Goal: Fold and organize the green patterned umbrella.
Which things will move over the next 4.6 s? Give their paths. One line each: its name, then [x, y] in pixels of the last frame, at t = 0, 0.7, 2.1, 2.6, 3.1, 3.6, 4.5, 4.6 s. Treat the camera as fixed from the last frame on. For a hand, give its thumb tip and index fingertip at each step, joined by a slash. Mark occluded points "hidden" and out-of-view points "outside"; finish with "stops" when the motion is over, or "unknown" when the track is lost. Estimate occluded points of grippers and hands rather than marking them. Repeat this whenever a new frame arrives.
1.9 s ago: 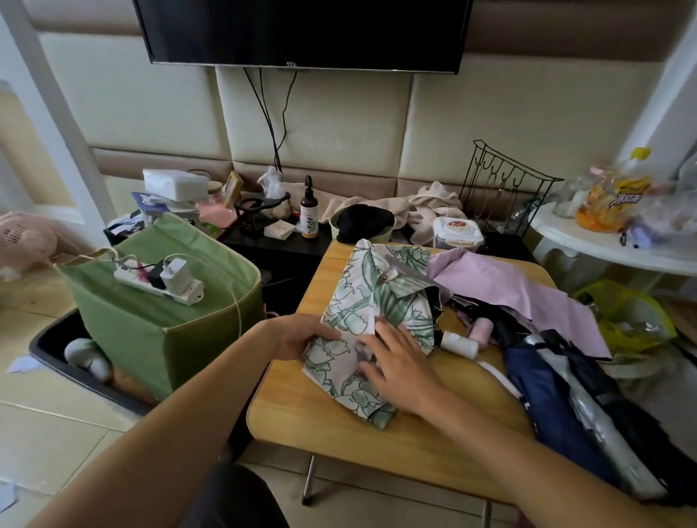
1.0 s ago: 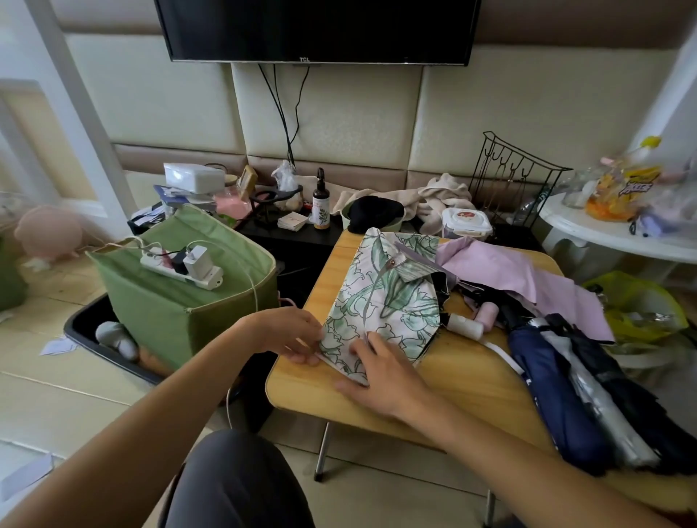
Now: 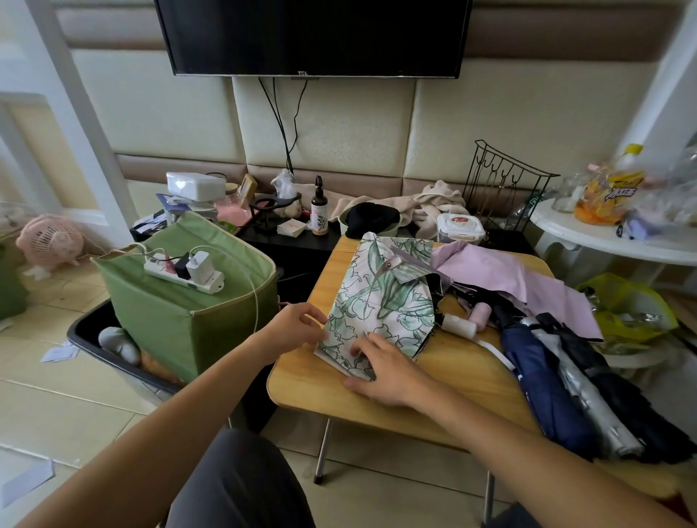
left hand: [327, 336]/[324, 327] [334, 314]/[331, 306] [338, 302]/[336, 322] [320, 313]/[325, 316] [333, 325]/[324, 331] [318, 332]/[306, 336] [362, 335]/[370, 310] [363, 337]/[371, 310]
right hand: [343, 382]/[352, 353] [344, 384]/[350, 351] [367, 363]/[359, 352] [355, 348]/[357, 340] [358, 357]/[361, 349] [360, 358]/[362, 350] [363, 356]/[365, 368] [362, 370]/[359, 379]

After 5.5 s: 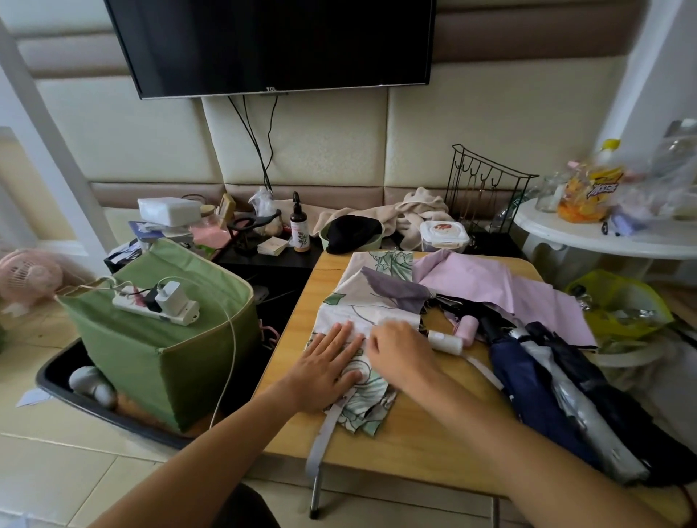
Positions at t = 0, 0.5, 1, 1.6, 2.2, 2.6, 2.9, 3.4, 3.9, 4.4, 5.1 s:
left hand: [358, 369]/[358, 331] [359, 371]/[360, 331] [301, 302]/[336, 327] [322, 334]/[313, 318] [350, 354]/[343, 316] [353, 360]/[357, 347] [344, 347]/[346, 346] [335, 328]/[332, 339] [327, 311]/[345, 321] [335, 305]/[351, 319] [315, 355]/[320, 355]
right hand: [371, 334]/[374, 340] [403, 297]/[408, 288] [337, 391]/[334, 376] [341, 374]/[340, 332] [389, 297]/[386, 293] [386, 277]/[396, 262] [352, 319]/[355, 318] [344, 403]/[346, 400] [324, 365]/[338, 316] [342, 365]/[347, 346] [318, 384]/[322, 372]

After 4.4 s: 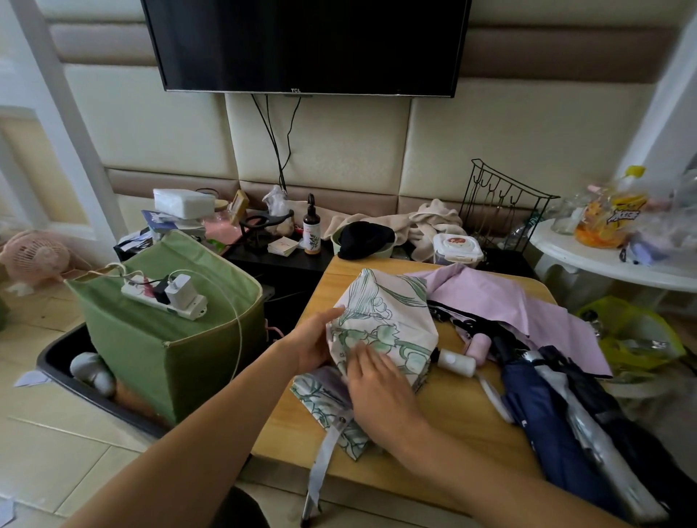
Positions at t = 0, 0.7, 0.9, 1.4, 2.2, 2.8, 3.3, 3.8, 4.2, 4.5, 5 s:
green patterned umbrella: [380, 344] [375, 346] [374, 348] [373, 347] [375, 347] [376, 347] [378, 346] [381, 342] [370, 349] [370, 352] [365, 353]
left hand: [347, 312]/[362, 327] [323, 362]/[328, 362] [327, 361]/[318, 341] [318, 353]/[317, 366] [322, 367]/[301, 370] [356, 375]/[365, 340] [359, 375]/[365, 339] [358, 375]/[365, 338] [344, 348]/[352, 336] [309, 314]/[318, 328] [331, 351]/[312, 365]
right hand: [352, 375]/[356, 355] [327, 393]/[330, 380] [350, 360]/[345, 351] [354, 376]/[350, 361] [354, 378]/[349, 363] [340, 417]/[335, 415] [420, 314]/[426, 320] [405, 299]/[421, 309] [390, 370]/[386, 358] [394, 393]/[386, 392] [396, 389]/[390, 390]

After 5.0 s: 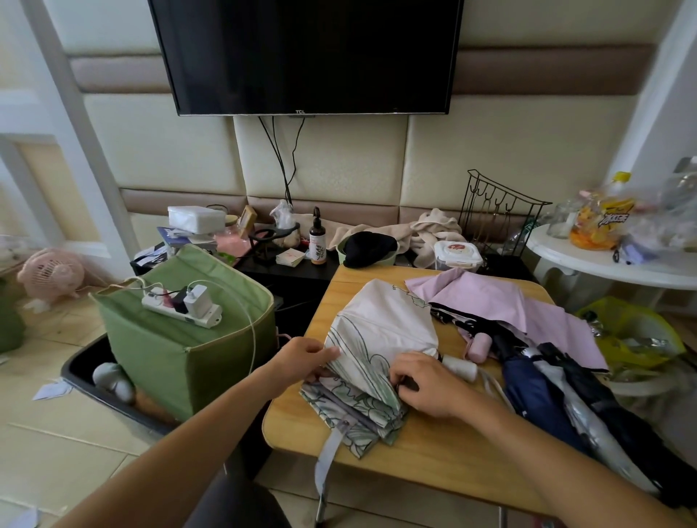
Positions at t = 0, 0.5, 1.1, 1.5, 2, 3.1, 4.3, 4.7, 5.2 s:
left hand: [341, 351]/[324, 364] [335, 343]/[331, 350] [334, 357]/[344, 332] [337, 364]/[335, 353] [321, 365]/[319, 372] [389, 381]/[368, 326] [344, 333]/[343, 344] [342, 334]/[342, 338] [344, 359]/[344, 361]
right hand: [403, 385]/[398, 386] [370, 395]/[369, 359] [386, 380]/[381, 369] [381, 373]/[382, 373] [386, 417]/[375, 411] [405, 300]/[424, 297] [395, 368]/[412, 370] [383, 384]/[384, 377] [379, 392]/[397, 407]

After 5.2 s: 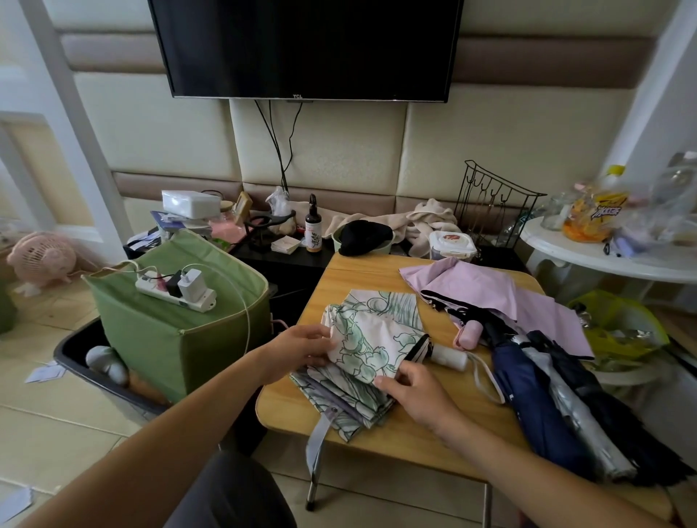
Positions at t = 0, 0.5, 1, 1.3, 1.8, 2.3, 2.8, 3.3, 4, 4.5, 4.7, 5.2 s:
green patterned umbrella: [367, 348] [367, 349] [368, 350] [367, 350] [367, 350] [366, 350] [366, 351] [372, 351] [374, 347] [367, 354] [364, 360] [364, 362]
left hand: [337, 343]/[337, 345] [329, 334]/[324, 340] [330, 345]/[322, 354] [339, 339]/[318, 349] [322, 334]/[320, 341] [327, 330]/[325, 333] [301, 338]/[299, 334] [376, 348]/[378, 313] [387, 368]/[360, 316] [385, 369]/[354, 317] [362, 358]/[358, 324] [330, 328]/[318, 349]
right hand: [372, 374]/[389, 389] [375, 377]/[379, 376] [377, 381]/[378, 376] [377, 381]/[378, 374] [374, 380]/[379, 378] [373, 384]/[394, 393] [372, 390]/[398, 399] [377, 390]/[384, 402] [394, 300]/[411, 309] [373, 312]/[379, 321] [376, 357]/[368, 338] [389, 396]/[357, 381]

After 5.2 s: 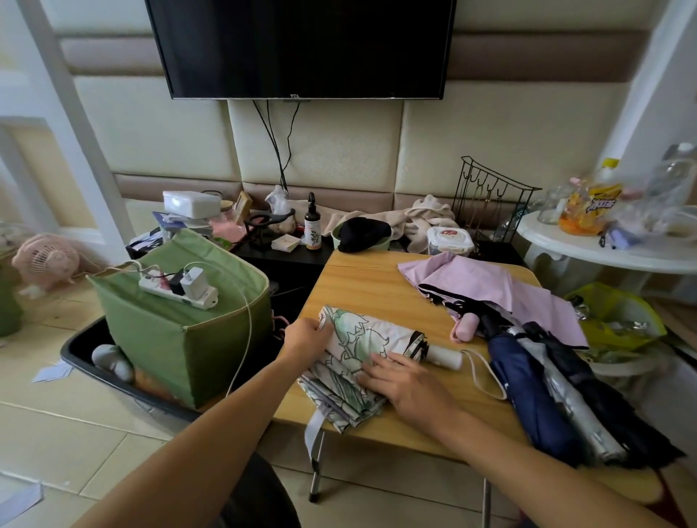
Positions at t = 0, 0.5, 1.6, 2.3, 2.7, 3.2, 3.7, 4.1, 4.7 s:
green patterned umbrella: [363, 355] [364, 356] [355, 360] [358, 366] [364, 373] [372, 365] [377, 360] [393, 361] [386, 364]
left hand: [330, 322]/[318, 342] [334, 345]/[342, 345] [338, 399]/[322, 411] [362, 338]/[363, 308] [361, 359]/[357, 333] [373, 361]/[358, 323] [363, 359]/[367, 346] [388, 367]/[367, 333] [388, 368]/[371, 340]
right hand: [388, 387]/[356, 373] [378, 372]/[358, 367] [356, 341]/[375, 314] [362, 352]/[368, 328] [368, 361]/[369, 330] [393, 362]/[389, 336] [399, 367]/[392, 319] [428, 357]/[420, 341] [419, 367]/[405, 350]

